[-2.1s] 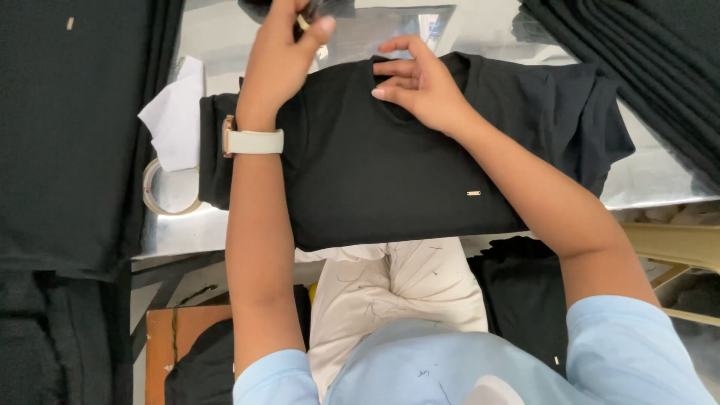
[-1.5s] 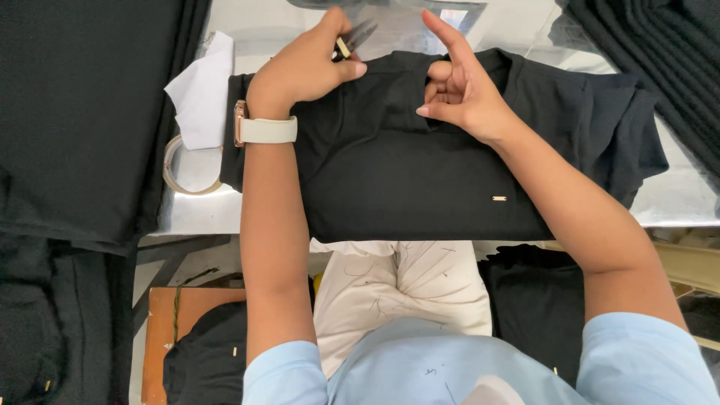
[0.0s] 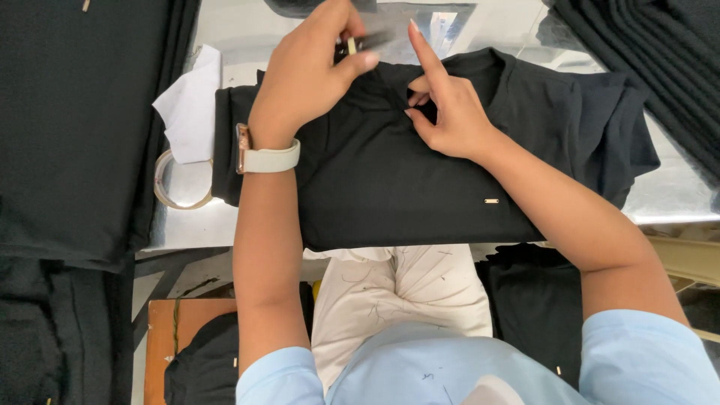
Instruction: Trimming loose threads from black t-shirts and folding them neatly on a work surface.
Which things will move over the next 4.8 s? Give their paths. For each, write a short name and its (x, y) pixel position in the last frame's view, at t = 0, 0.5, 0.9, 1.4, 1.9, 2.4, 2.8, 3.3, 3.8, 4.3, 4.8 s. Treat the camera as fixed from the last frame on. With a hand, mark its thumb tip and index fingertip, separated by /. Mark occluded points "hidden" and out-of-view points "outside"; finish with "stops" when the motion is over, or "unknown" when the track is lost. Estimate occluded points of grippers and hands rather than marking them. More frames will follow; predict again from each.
black t-shirt: (422, 166) (429, 164) (418, 167) (413, 170) (412, 169) (430, 167) (403, 189) (363, 170) (378, 147) (381, 145) (427, 172)
black thread snips: (362, 43) (362, 56) (337, 30) (295, 28) (340, 28) (380, 27) (335, 52) (323, 65) (330, 84) (311, 65) (317, 42)
left hand: (368, 58)/(352, 44) (370, 70)/(355, 56) (344, 39)/(334, 31) (324, 31)/outside (323, 3)/(307, 14) (403, 40)/(386, 5) (347, 58)/(340, 59) (333, 76)/(331, 79) (345, 89)/(331, 83) (326, 65)/(312, 65) (332, 56)/(310, 42)
right hand: (409, 108)/(417, 35) (410, 111)/(414, 34) (409, 106)/(427, 23) (411, 105)/(434, 15) (409, 104)/(427, 17) (454, 64)/(475, 37) (392, 99)/(403, 15) (417, 122)/(420, 58) (430, 118)/(438, 107) (428, 99)/(437, 93) (501, 55)/(518, 41)

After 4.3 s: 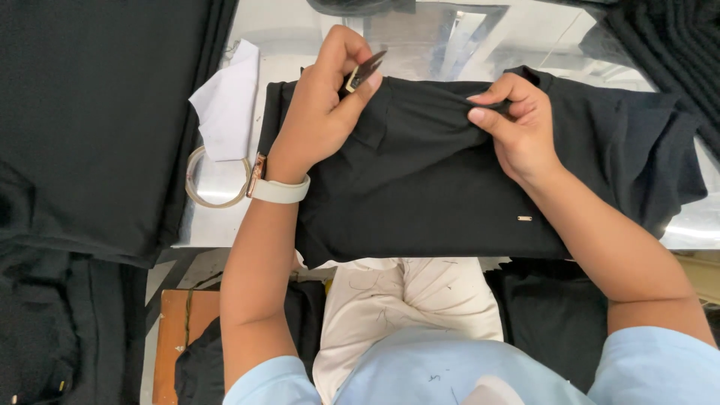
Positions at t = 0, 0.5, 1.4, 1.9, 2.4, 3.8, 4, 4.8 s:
black t-shirt: (461, 174) (494, 199) (514, 210) (423, 159) (394, 116) (367, 192) (367, 192) (448, 168)
black thread snips: (362, 72) (362, 46) (480, 80) hidden hidden hidden (212, 184) (489, 74)
left hand: (378, 74)/(363, 72) (376, 61)/(356, 46) (493, 86)/(492, 62) (513, 62)/(512, 7) (495, 58)/(502, 22) outside (186, 142)/(177, 146) (509, 82)/(484, 94)
right hand: (470, 110)/(481, 105) (548, 68)/(567, 55) (555, 120)/(544, 98) (527, 86)/(529, 62) unknown

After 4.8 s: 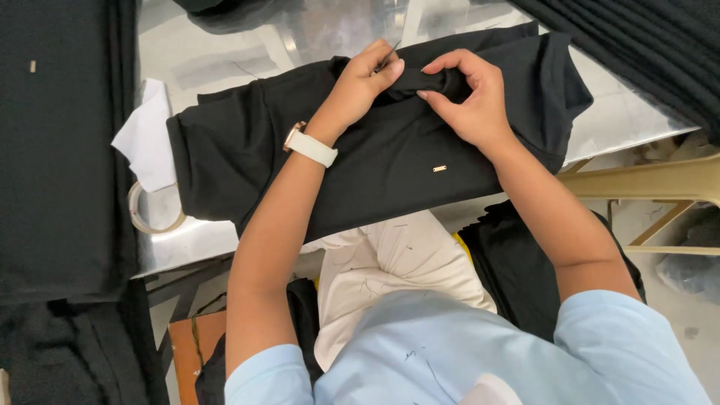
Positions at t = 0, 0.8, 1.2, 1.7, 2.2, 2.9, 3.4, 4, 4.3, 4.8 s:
black thread snips: (385, 60) (414, 98) (431, 104) (409, 88) (420, 83) (400, 72) (419, 92) (427, 94) (417, 88) (423, 87)
left hand: (403, 63)/(387, 78) (415, 81)/(427, 86) (403, 88)/(419, 94) (406, 82)/(413, 81) (396, 85)/(404, 76) (411, 76)/(401, 74) (428, 96)/(406, 91) (426, 89)/(413, 93) stops
right hand: (421, 89)/(429, 76) (427, 91)/(438, 95) (432, 98)/(433, 99) (423, 97)/(429, 96) (422, 98)/(438, 104) stops

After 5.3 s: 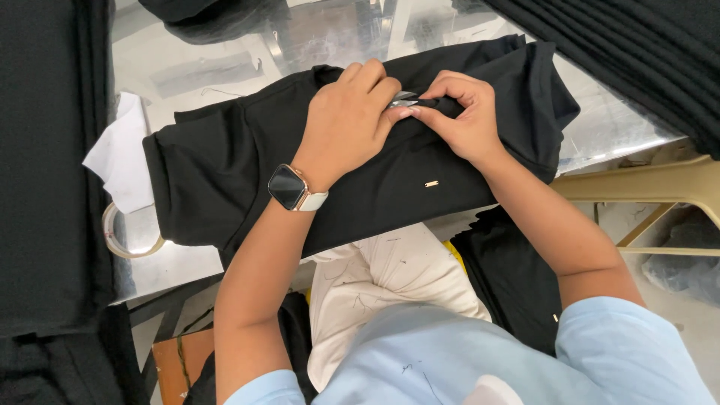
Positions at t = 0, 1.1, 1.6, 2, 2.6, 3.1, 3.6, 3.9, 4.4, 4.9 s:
black thread snips: (402, 100) (383, 90) (389, 103) (411, 107) (403, 103) (412, 105) (396, 83) (383, 100) (376, 97) (373, 93)
left hand: (410, 105)/(387, 100) (399, 94)/(398, 96) (400, 98)/(403, 101) (384, 103)/(402, 101) (409, 104)/(389, 99) (409, 102)/(396, 102) (408, 89)/(400, 84) (399, 108)/(397, 103) (396, 95)/(383, 103) (390, 93)/(381, 99)
right hand: (409, 106)/(421, 107) (411, 102)/(420, 105) (412, 104)/(423, 106) (406, 109)/(426, 116) (411, 109)/(419, 107) (409, 110)/(419, 108) (410, 108)/(421, 110) (416, 102)/(426, 107) (419, 112)/(440, 86) (422, 113)/(443, 85)

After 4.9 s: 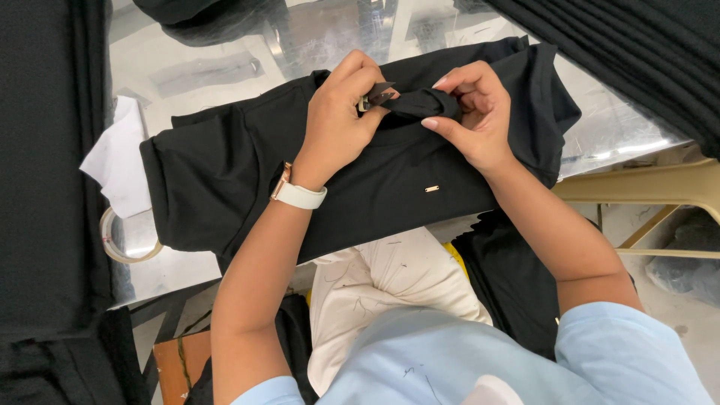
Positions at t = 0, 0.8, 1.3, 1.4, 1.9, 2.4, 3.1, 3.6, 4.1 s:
black thread snips: (374, 97) (383, 99) (376, 95) (373, 93) (386, 107) (417, 113) (403, 102) (408, 103) (390, 91)
left hand: (391, 96)/(381, 103) (409, 103)/(395, 108) (402, 98)/(395, 110) (400, 95)/(395, 103) (377, 92)/(397, 91) (379, 102)/(397, 99) (410, 104)/(385, 101) (407, 101)/(388, 103) (406, 99)/(393, 92)
right hand: (423, 117)/(444, 88) (424, 109)/(430, 94) (412, 121)/(418, 92) (406, 113)/(414, 90) (411, 102)/(419, 103) (424, 117)/(420, 111) (411, 104)/(416, 105) stops

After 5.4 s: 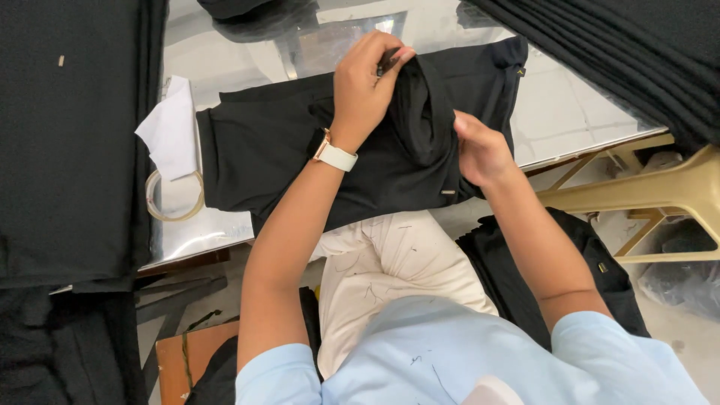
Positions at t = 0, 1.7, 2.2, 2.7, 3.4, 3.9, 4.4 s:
black t-shirt: (382, 152) (417, 149) (416, 160) (411, 167) (417, 174) (398, 131) (413, 129)
black thread snips: (388, 61) (314, 180) (274, 184) (267, 187) (288, 162) (280, 11) (190, 159)
left hand: (409, 51)/(405, 62) (314, 163)/(318, 149) (301, 160)/(283, 156) (294, 164)/(274, 157) (226, 158)/(262, 144) (263, 39)/(245, 22) (307, 89)/(293, 77)
right hand: (455, 123)/(427, 118) (350, 140)/(334, 131) (394, 173)/(399, 174) (473, 105)/(461, 95) (549, 216)/(552, 185) (625, 37)/(631, 47) (517, 66)/(535, 70)

